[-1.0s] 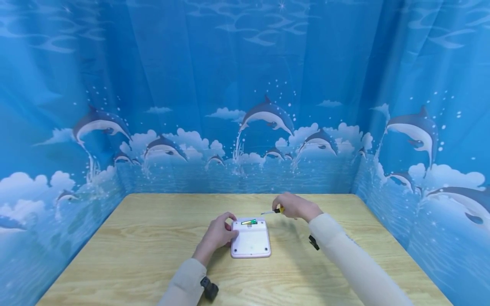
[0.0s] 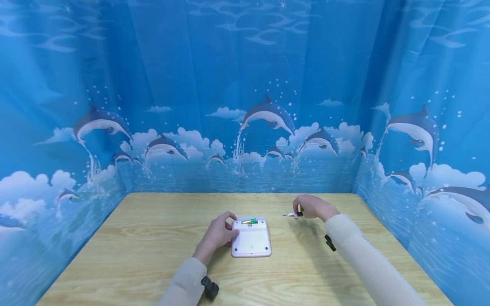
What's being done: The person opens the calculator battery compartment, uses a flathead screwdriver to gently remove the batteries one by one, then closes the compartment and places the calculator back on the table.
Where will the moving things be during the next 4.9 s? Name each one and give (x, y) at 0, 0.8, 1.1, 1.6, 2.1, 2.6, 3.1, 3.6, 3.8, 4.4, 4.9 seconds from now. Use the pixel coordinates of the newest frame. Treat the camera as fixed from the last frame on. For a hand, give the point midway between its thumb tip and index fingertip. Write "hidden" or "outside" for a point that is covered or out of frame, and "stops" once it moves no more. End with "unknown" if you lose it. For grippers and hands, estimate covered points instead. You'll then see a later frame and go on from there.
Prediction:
yellow-handled screwdriver: (301, 213) (322, 220) (326, 221) (331, 224) (331, 224) (332, 224) stops
right hand: (301, 215) (324, 220) (329, 220) (334, 223) (334, 223) (334, 224) (334, 224) (332, 224) (333, 224) (334, 226) (336, 228)

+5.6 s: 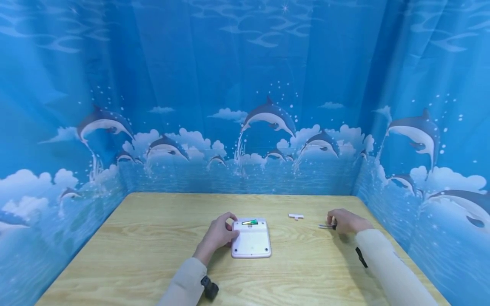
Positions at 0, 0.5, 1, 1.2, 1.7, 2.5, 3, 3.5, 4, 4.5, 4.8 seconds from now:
right hand: (335, 228) (307, 220) (287, 219) (282, 220) (274, 220) (262, 221) (258, 221) (254, 221) (249, 223) stops

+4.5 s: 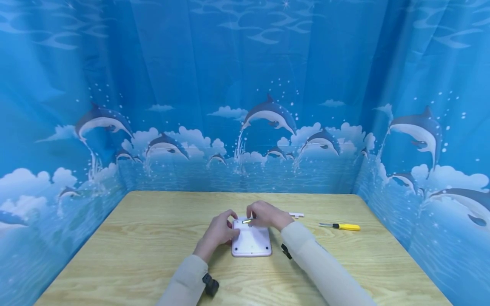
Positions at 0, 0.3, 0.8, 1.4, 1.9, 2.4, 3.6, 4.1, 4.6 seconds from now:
green and gold battery: (250, 220) (249, 221) (248, 221) (249, 219) (257, 223) (263, 225) (274, 226) (277, 229) (280, 229)
right hand: (248, 223) (248, 223) (247, 224) (247, 222) (256, 224) (262, 226) (272, 228) (275, 231) (279, 232)

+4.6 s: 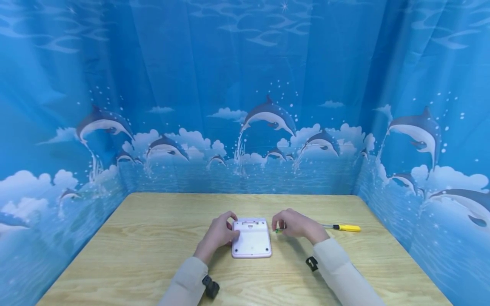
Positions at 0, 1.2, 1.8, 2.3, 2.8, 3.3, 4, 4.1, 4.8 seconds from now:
green and gold battery: (280, 229) (290, 228) (294, 231) (297, 230) (305, 227) (312, 225) (321, 225) (322, 225) (324, 229)
right hand: (279, 233) (289, 232) (291, 234) (296, 232) (303, 231) (310, 229) (319, 228) (321, 229) (324, 233)

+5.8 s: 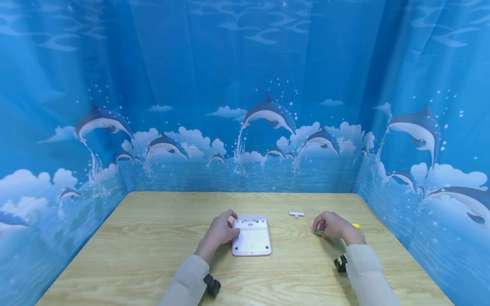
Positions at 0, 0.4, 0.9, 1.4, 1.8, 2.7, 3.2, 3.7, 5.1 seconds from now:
right hand: (320, 235) (322, 236) (322, 236) (322, 236) (323, 236) (323, 237) (323, 237) (322, 236) (298, 218)

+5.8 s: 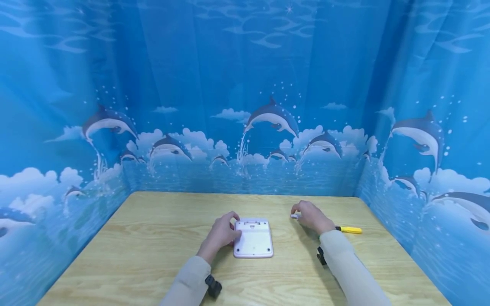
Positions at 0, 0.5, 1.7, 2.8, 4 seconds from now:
white battery cover: (296, 216) (295, 215) (293, 217) (287, 216) (278, 214)
right hand: (293, 217) (292, 218) (292, 221) (285, 219) (276, 217)

